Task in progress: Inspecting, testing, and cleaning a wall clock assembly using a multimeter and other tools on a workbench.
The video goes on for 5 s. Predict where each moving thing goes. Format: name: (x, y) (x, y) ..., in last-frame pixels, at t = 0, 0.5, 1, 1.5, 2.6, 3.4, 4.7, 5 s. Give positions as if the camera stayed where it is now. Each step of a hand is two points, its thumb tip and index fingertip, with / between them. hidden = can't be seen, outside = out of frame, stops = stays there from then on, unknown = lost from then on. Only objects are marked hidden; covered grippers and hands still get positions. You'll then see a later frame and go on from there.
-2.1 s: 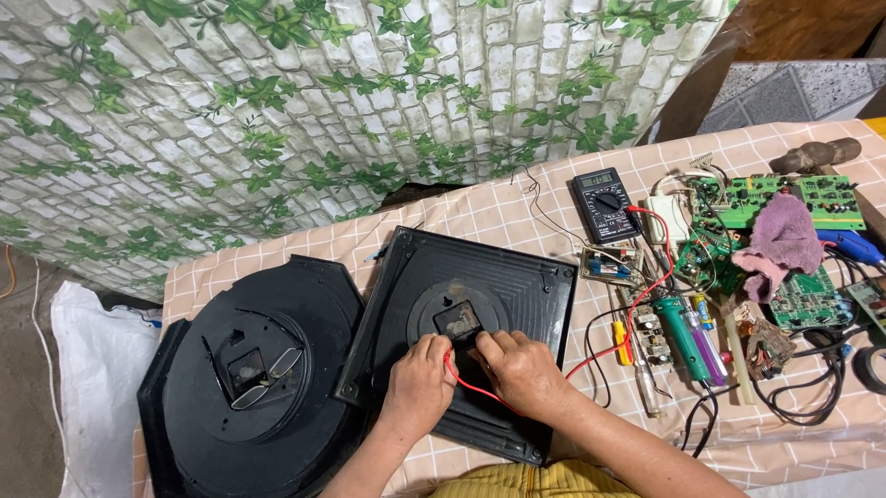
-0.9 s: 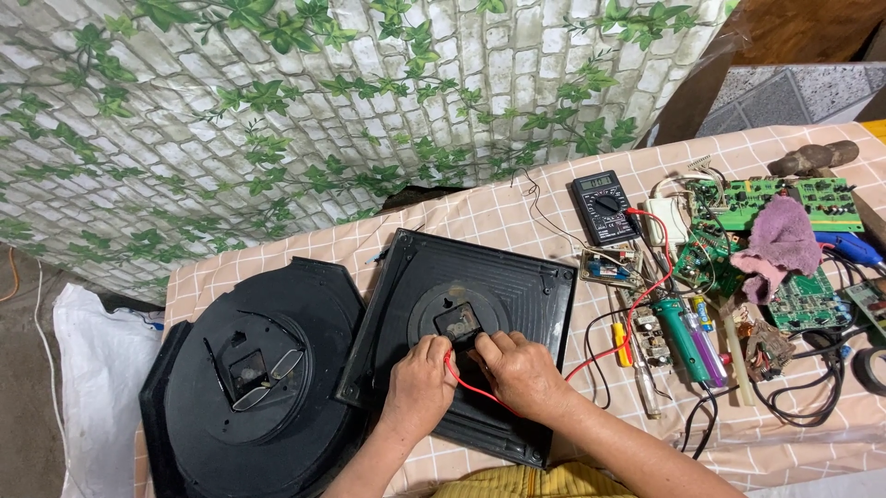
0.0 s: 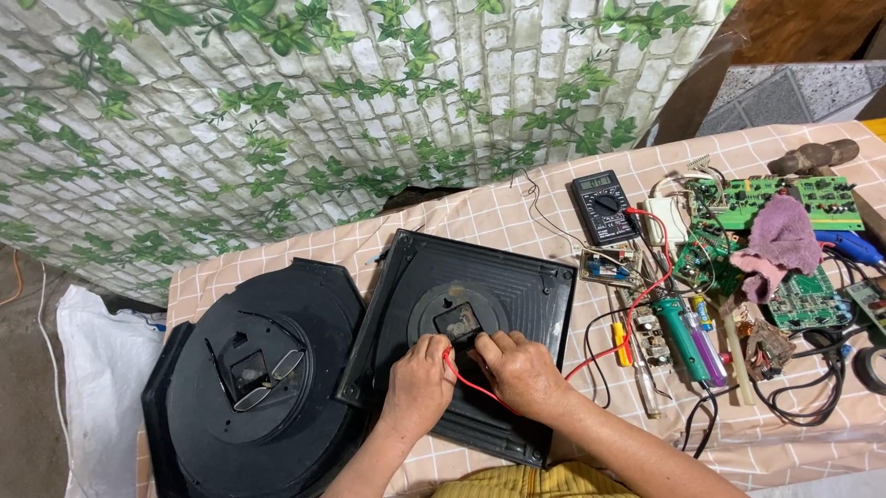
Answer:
red multimeter probe: (446, 356) (442, 349) (478, 406) (498, 410) (554, 371) (544, 383) (534, 378) (527, 391)
black multimeter probe: hidden hidden (538, 396) (512, 396) (577, 377) (572, 390) (566, 382) (551, 383)
left hand: (443, 365)/(446, 359) (448, 351)/(442, 349) (491, 415)/(482, 397) (508, 429)/(496, 396) (404, 423)/(398, 413) (438, 443)/(435, 417) (449, 462)/(444, 440) (451, 464)/(451, 452)
right hand: (475, 354)/(484, 346) (486, 358)/(483, 341) (538, 420)/(526, 400) (509, 446)/(507, 396) (561, 391)/(559, 365) (559, 402)/(547, 388) (547, 394)/(537, 374) (542, 406)/(528, 378)

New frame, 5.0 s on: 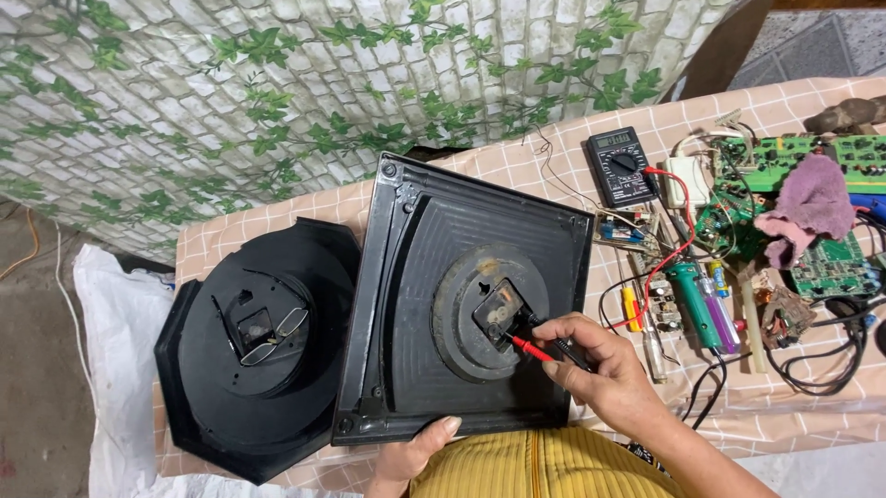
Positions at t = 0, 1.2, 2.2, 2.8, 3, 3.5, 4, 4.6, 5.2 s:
red multimeter probe: (534, 351) (521, 355) (772, 255) outside (753, 52) (628, 193) stops
black multimeter probe: (559, 344) (551, 350) (834, 269) outside (789, 69) (604, 182) stops
purple cleaning cloth: (808, 206) (808, 206) (808, 206) (808, 206) (808, 206) (808, 206) (818, 203) outside (666, 318)
left hand: (456, 421)/(456, 410) (453, 417)/(452, 402) (435, 388)/(417, 345) (431, 384)/(406, 343) (431, 383)/(411, 352) (421, 376)/(408, 351) (414, 362)/(415, 328) (416, 362)/(417, 335) (414, 368)/(408, 328)
right hand: (549, 367)/(535, 338) (531, 372)/(532, 340) (793, 276)/(797, 242) outside (782, 78)/(775, 49) (668, 176)/(672, 146) (828, 241)/(828, 186) outside (682, 337)/(676, 311)

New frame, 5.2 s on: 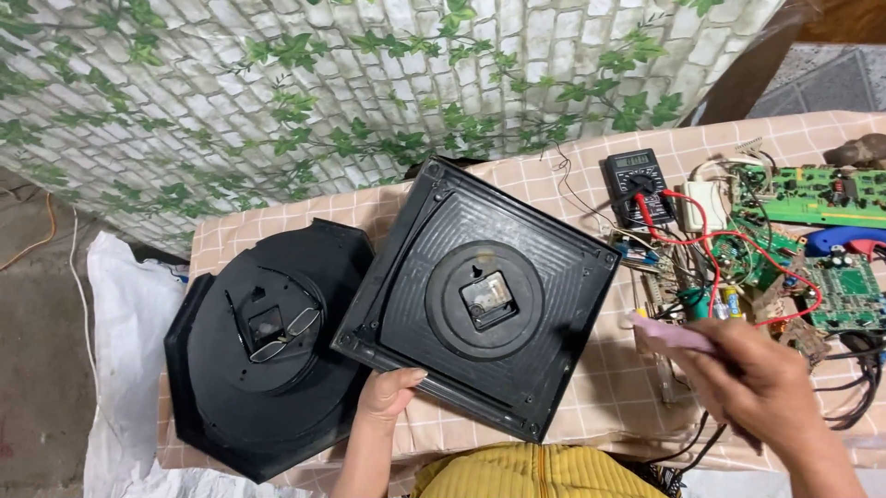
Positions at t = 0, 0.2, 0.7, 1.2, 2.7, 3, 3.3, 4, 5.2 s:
square black wall clock: (483, 300) (484, 301) (491, 306) (496, 308) stops
purple cleaning cloth: (681, 338) (642, 343) (540, 348) (538, 343) (546, 395) (539, 418) (537, 415) (531, 405) (533, 408)
left hand: (423, 372)/(418, 332) (425, 376)/(423, 341) (433, 394)/(432, 354) (437, 400)/(435, 355) (447, 408)/(449, 371) stops
right hand: (696, 358)/(691, 331) (653, 365)/(658, 337) (544, 357)/(536, 333) (534, 346)/(540, 333) (538, 344)/(545, 338) (528, 352)/(527, 347) (524, 363)/(518, 346) stops

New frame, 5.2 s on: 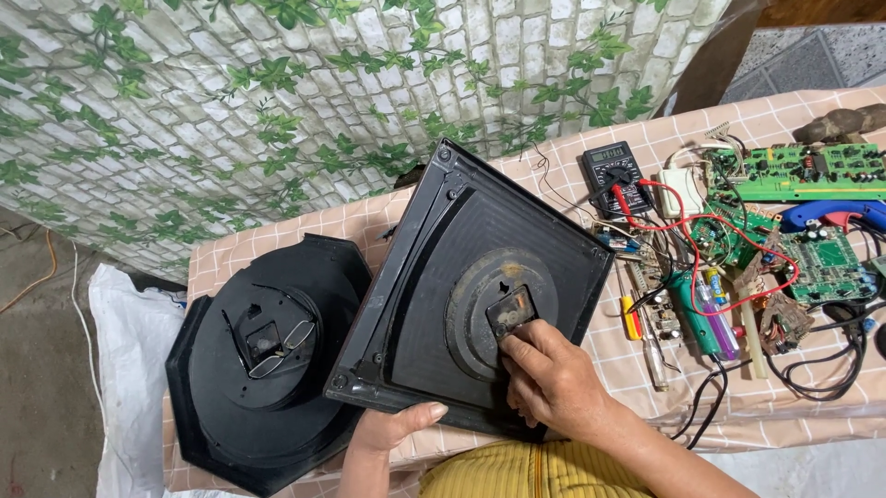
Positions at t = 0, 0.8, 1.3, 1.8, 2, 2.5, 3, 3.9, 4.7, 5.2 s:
square black wall clock: (487, 306) (485, 309) (487, 309) (486, 308) (487, 311) (486, 311) (450, 302) (450, 301) (462, 303) (454, 301)
purple cleaning cloth: (521, 398) (537, 329) (538, 329) (514, 345) (528, 340) (538, 335) (670, 376) (798, 288) stops
left hand: (440, 406)/(442, 369) (438, 414)/(438, 378) (439, 416)/(446, 395) (440, 413)/(443, 385) (439, 416)/(443, 394) (431, 421)/(437, 411) (394, 375)/(383, 334) (360, 332)/(369, 328) (391, 357)/(390, 318) (367, 336)/(374, 305)
right hand: (512, 361)/(503, 338) (543, 351)/(536, 325) (536, 350)/(532, 324) (513, 368)/(504, 348) (531, 359)/(523, 334) (542, 357)/(532, 327) (686, 335)/(676, 319) (660, 318)/(665, 296) (510, 327)/(525, 326) (526, 332)/(530, 319)

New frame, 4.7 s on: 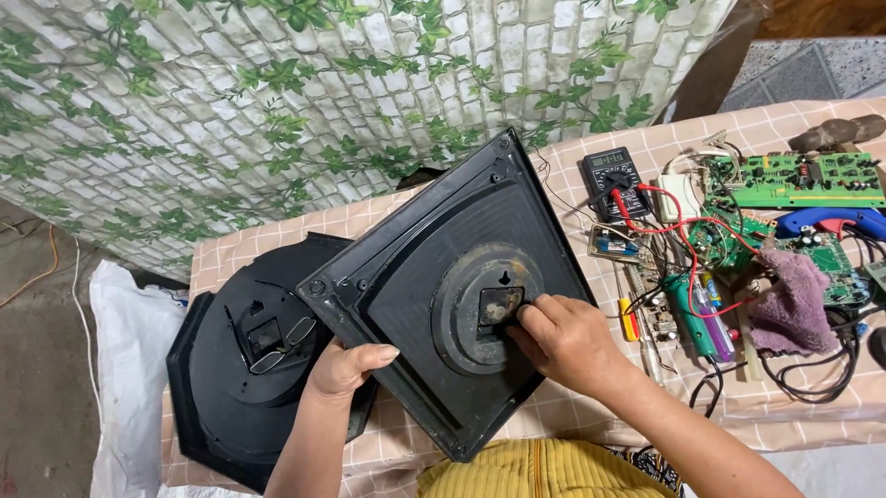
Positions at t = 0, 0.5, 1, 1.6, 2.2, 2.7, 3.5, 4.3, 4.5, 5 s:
yellow and blue AA battery: (712, 290) (712, 290) (712, 290) (712, 290) hidden hidden (709, 263) (533, 305) (476, 312) (457, 319)
left hand: (393, 353)/(393, 314) (368, 334)/(376, 303) (361, 313)/(368, 292) (376, 339)/(372, 307) (382, 339)/(380, 319) (384, 347)/(378, 330) (410, 357)/(404, 331) (482, 364)/(470, 329) (479, 363)/(466, 324) (451, 350)/(436, 313)
right hand: (511, 323)/(526, 323) (527, 329)/(530, 317) (661, 337)/(659, 319) (713, 288)/(720, 308) (719, 285)/(725, 288) (719, 283)/(720, 288) (708, 269)/(722, 268) (551, 326)/(548, 310) (498, 326)/(495, 311) (477, 324)/(472, 313)

